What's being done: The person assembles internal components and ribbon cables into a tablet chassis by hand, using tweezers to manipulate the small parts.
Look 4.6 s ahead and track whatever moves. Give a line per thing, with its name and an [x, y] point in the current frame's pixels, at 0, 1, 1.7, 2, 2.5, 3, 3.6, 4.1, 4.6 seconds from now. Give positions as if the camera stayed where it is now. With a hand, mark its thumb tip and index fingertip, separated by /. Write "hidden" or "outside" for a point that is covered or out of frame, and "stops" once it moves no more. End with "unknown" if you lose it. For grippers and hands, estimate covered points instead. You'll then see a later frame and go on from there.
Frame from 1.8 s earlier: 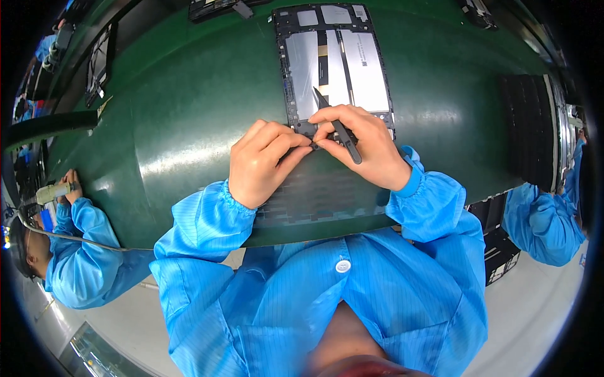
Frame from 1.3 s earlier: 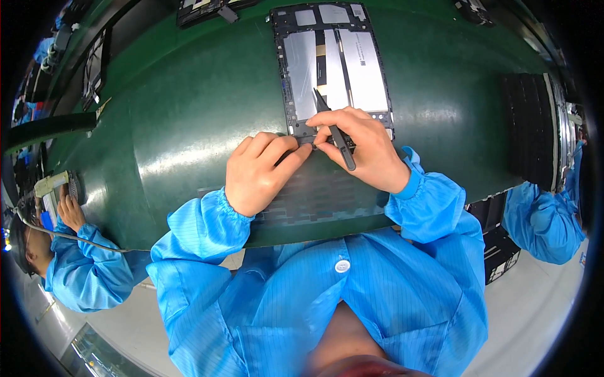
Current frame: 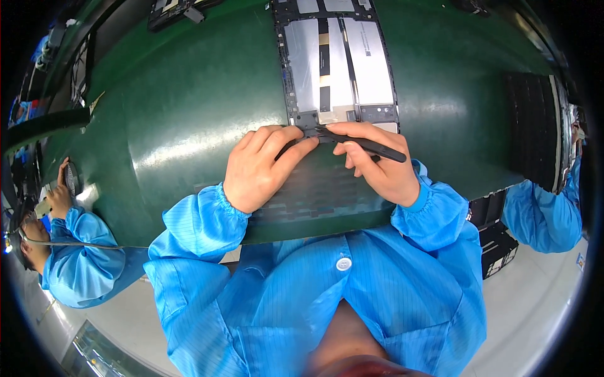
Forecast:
black tweezers: [363, 144] [357, 110] [363, 141] [363, 144] [377, 144] [354, 158] [389, 165] [375, 182] [367, 114]
small black tape strip: hidden hidden hidden hidden hidden hidden hidden [346, 202] [333, 158]
left hand: [291, 161]/[312, 138] [278, 160]/[300, 140] [282, 159]/[305, 136] [283, 160]/[306, 138] [281, 160]/[303, 143] [282, 162]/[301, 145] [304, 209]/[327, 197] [317, 218]/[342, 211] [299, 198]/[319, 188]
right hand: [346, 149]/[333, 128] [334, 119]/[331, 115] [338, 142]/[331, 129] [340, 143]/[334, 134] [349, 144]/[343, 131] [334, 159]/[326, 145] [370, 171]/[365, 165] [356, 195]/[361, 186] [351, 118]/[355, 115]

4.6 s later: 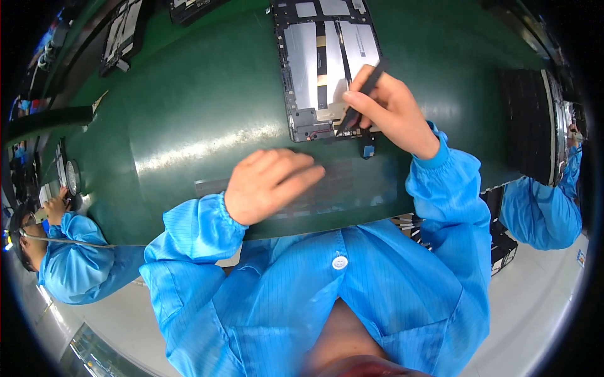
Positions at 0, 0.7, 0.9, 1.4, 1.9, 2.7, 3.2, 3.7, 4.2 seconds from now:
black tweezers: [361, 96] [351, 90] [351, 91] [353, 83] [377, 92] [377, 93] [381, 93] [394, 78] [333, 47]
open tablet chassis with ribbon cables: [332, 64] [332, 64] [332, 64] [332, 64] [332, 64] [332, 64] [332, 64] [348, 64] [272, 45]
small black tape strip: [330, 139] [334, 136] [334, 135] [332, 129] [336, 129] [340, 129] [340, 129] hidden hidden
left hand: [297, 185]/[317, 172] [300, 158]/[317, 139] [301, 156]/[317, 138] [298, 154]/[322, 133] [297, 149]/[324, 132] [298, 146]/[333, 130] [313, 146]/[343, 130] [312, 149]/[337, 132] [266, 131]/[278, 112]
right hand: [347, 99]/[350, 99] [336, 95]/[337, 97] [336, 94]/[337, 96] [340, 87]/[343, 90] [362, 97]/[366, 96] [362, 97]/[366, 97] [366, 96]/[370, 98] [388, 71]/[386, 72] [322, 41]/[319, 47]

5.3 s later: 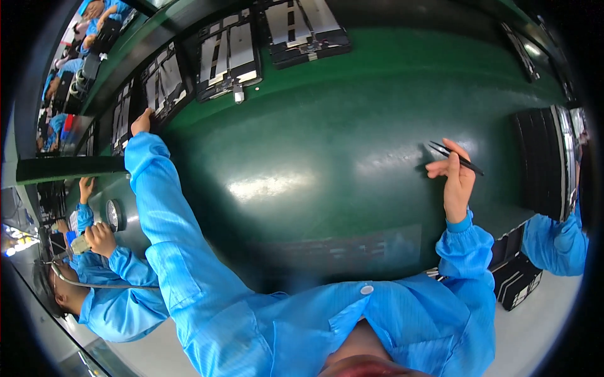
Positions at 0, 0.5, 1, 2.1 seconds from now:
black tweezers: [457, 158] [452, 156] [438, 188] [413, 211]
open tablet chassis with ribbon cables: [165, 83] [244, 122] [390, 163] [409, 163]
left hand: [146, 108]/[144, 115] [187, 153]/[190, 140] [337, 222]/[327, 176] [377, 220]/[380, 215]
right hand: [453, 152]/[442, 140] [443, 152]/[439, 135] [413, 216]/[429, 167] [394, 222]/[396, 206]

